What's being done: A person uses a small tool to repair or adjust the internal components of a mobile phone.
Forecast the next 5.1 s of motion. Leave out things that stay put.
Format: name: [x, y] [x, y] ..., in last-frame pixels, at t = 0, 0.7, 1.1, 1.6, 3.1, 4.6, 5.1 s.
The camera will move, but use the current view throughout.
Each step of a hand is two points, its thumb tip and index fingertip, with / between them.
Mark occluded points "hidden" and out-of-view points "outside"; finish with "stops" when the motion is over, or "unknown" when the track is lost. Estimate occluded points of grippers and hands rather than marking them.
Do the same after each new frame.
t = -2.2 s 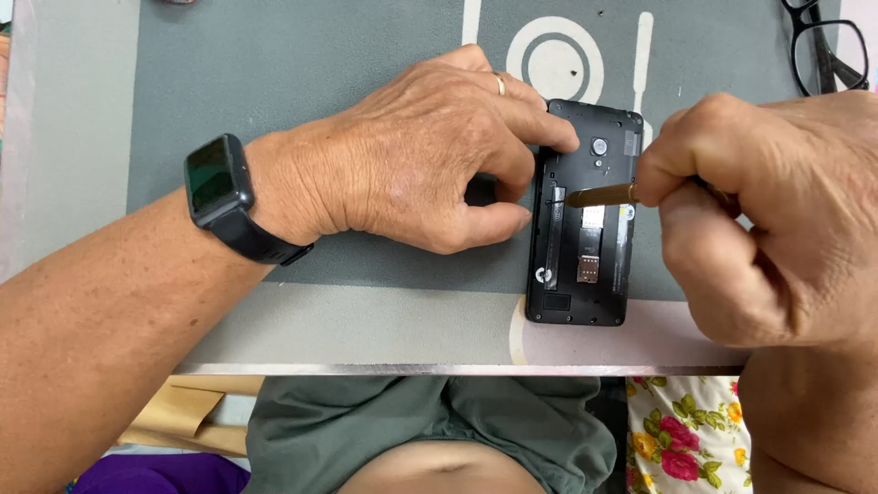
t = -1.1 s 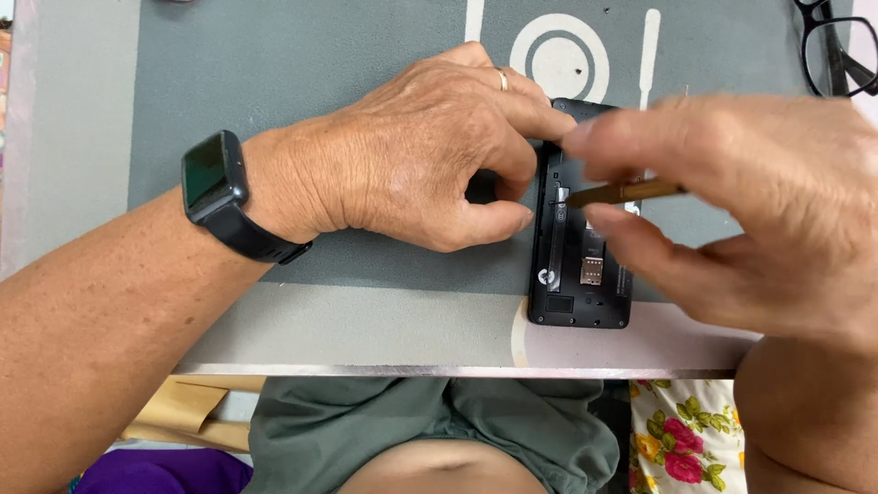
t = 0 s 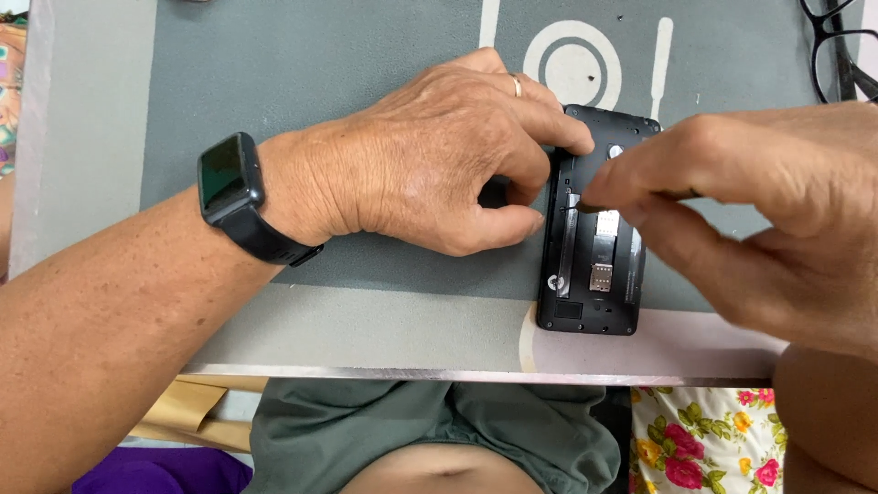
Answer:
gold precision screwdriver: [645, 200] [668, 171] [669, 172] [656, 176] [655, 175] hidden hidden
left hand: [520, 212]/[478, 216] [524, 213]/[493, 214] [525, 210]/[486, 211] [527, 204]/[490, 208] [522, 204]/[487, 211] [539, 182]/[489, 189] [531, 178]/[517, 193]
right hand: [664, 154]/[597, 168] [609, 133]/[612, 127] [616, 136]/[624, 153] [659, 156]/[593, 128] [609, 149]/[611, 79] [640, 197]/[627, 161] [592, 147]/[658, 172]

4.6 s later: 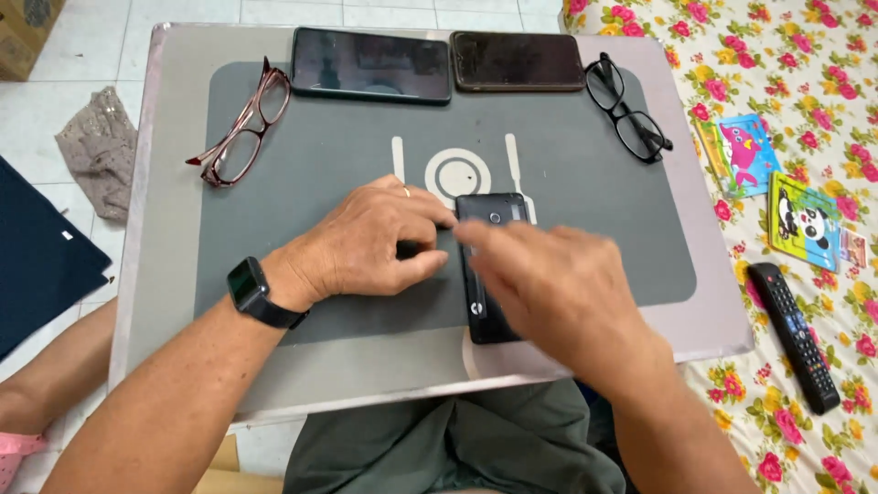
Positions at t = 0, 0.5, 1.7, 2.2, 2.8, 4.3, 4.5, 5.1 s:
gold precision screwdriver: hidden hidden [477, 260] [466, 268] hidden [492, 241] [476, 252] [478, 239]
left hand: [440, 254]/[411, 265] [435, 253]/[429, 264] [425, 262]/[417, 276] [424, 261]/[419, 268] [422, 262]/[419, 277] stops
right hand: [480, 250]/[462, 233] [463, 227]/[506, 233] [463, 233]/[521, 242] [495, 240]/[411, 251] [473, 241]/[454, 225] [475, 242]/[451, 216] [482, 221]/[444, 212] [485, 234]/[427, 222]

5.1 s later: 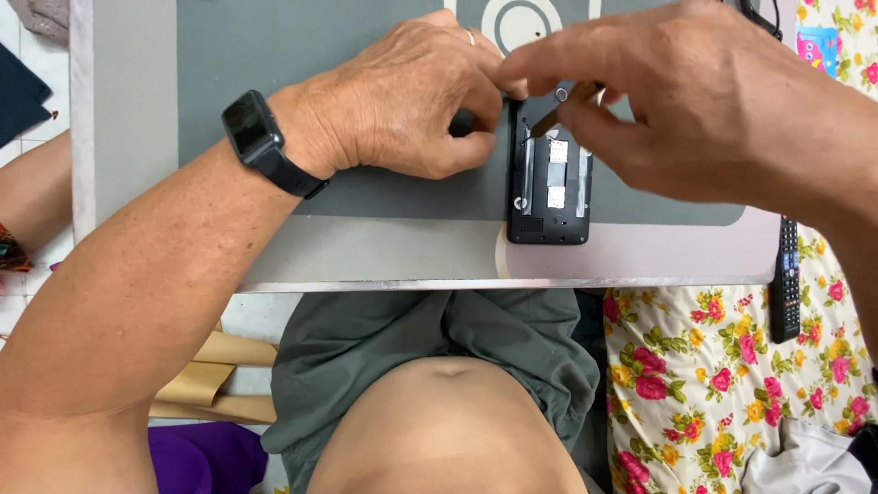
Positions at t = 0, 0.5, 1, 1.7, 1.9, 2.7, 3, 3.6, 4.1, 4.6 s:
gold precision screwdriver: [565, 107] [567, 119] [564, 123] [550, 129] [565, 119] [557, 130] [553, 135] [555, 127] [547, 131] [543, 130]
right hand: [578, 100]/[502, 73] [566, 109]/[513, 80] [573, 134]/[497, 93] [571, 104]/[506, 66] [550, 135]/[497, 71] [564, 141]/[492, 99] [568, 131]/[502, 107] [584, 103]/[508, 74] [563, 106]/[513, 76] [558, 119]/[514, 75]

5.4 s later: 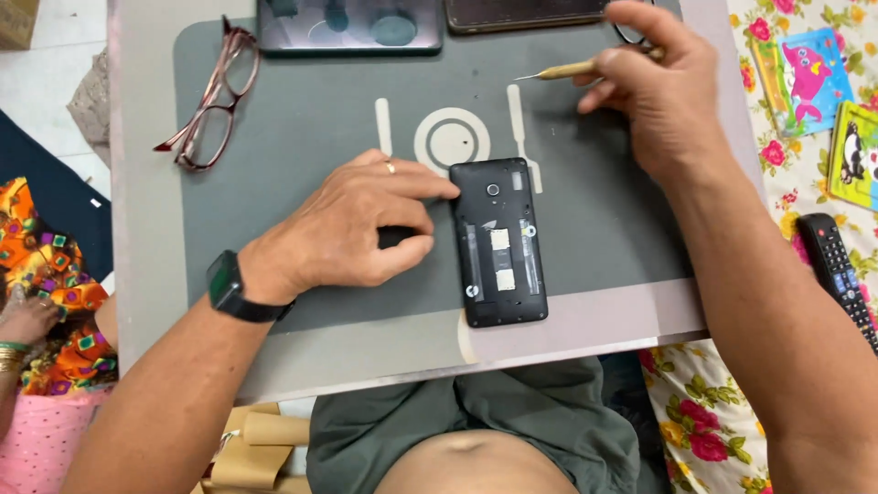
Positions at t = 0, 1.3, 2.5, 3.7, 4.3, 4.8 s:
gold precision screwdriver: [590, 67] [584, 115] [630, 259] [595, 207] stops
right hand: [597, 61]/[605, 14] [592, 113]/[608, 67] [631, 255]/[638, 208] [600, 195]/[580, 162] [583, 190]/[571, 171] [584, 192]/[566, 173]

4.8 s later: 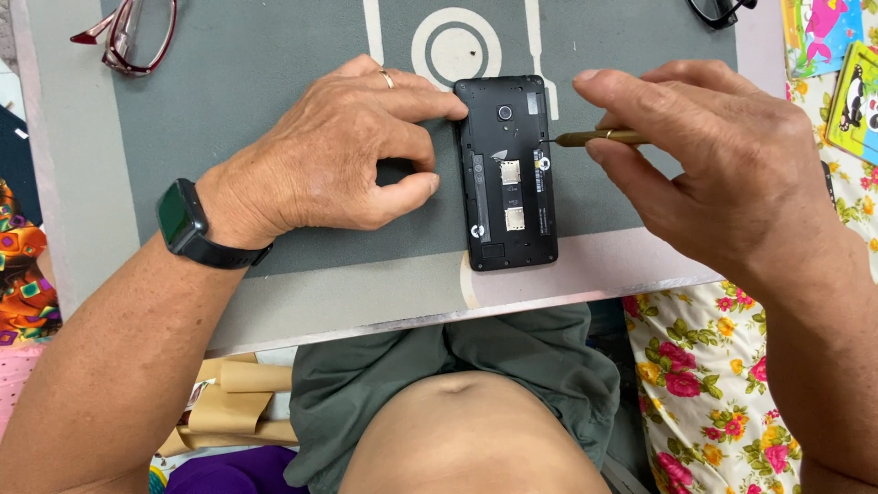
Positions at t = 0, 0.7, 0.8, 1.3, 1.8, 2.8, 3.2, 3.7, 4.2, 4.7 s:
gold precision screwdriver: [612, 137] [576, 118] [563, 126] [569, 122] [570, 118] [575, 118] [580, 112] [572, 117] [560, 89] [573, 103]
left hand: [421, 170]/[410, 182] [421, 171]/[411, 180] [420, 171]/[411, 183] [437, 185]/[428, 186] [436, 186]/[429, 184] [437, 184]/[428, 185] [436, 180]/[427, 183] [438, 178]/[425, 185] [477, 191]/[448, 182] [487, 198]/[454, 198]
right hand: [606, 120]/[592, 94] [586, 104]/[534, 62] [567, 90]/[543, 69] [570, 76]/[558, 58] [606, 109]/[517, 59] [608, 94]/[541, 56] [609, 88]/[545, 41] [576, 57]/[557, 45] [586, 2]/outside [601, 36]/outside

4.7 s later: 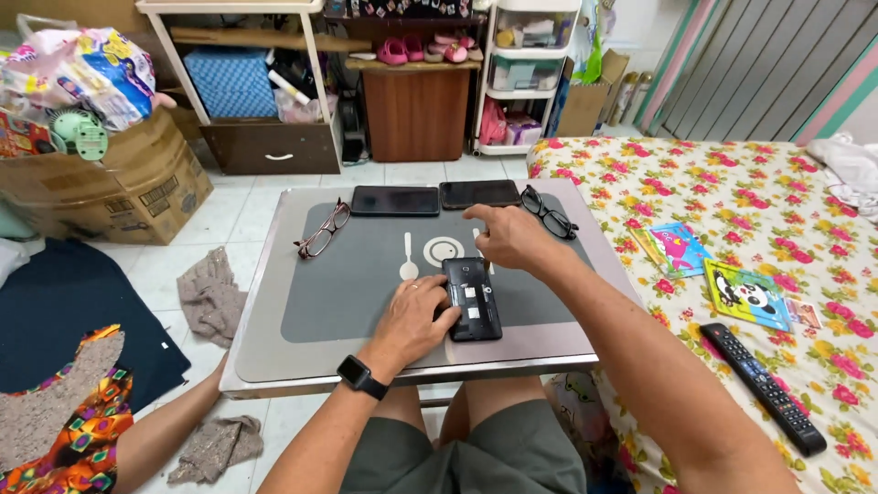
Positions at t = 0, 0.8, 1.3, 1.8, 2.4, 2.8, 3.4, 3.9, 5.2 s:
gold precision screwdriver: [487, 262] [484, 270] [488, 284] [487, 277] [486, 269] [487, 266] [458, 249] [465, 247] [480, 272]
black phone with back cover removed: [472, 298] [472, 298] [472, 298] [472, 298] [472, 298] [467, 302] [441, 304] [434, 284] [434, 284]
left hand: [455, 310]/[440, 316] [417, 366]/[440, 346] [539, 427]/[564, 429] unknown
right hand: [485, 233]/[465, 216] [482, 255]/[458, 239] [492, 265]/[465, 253] [495, 269]/[474, 256] [495, 257]/[469, 255] [494, 255]/[467, 248] [462, 245]/[433, 233] [459, 246]/[443, 228] [471, 256]/[504, 259]

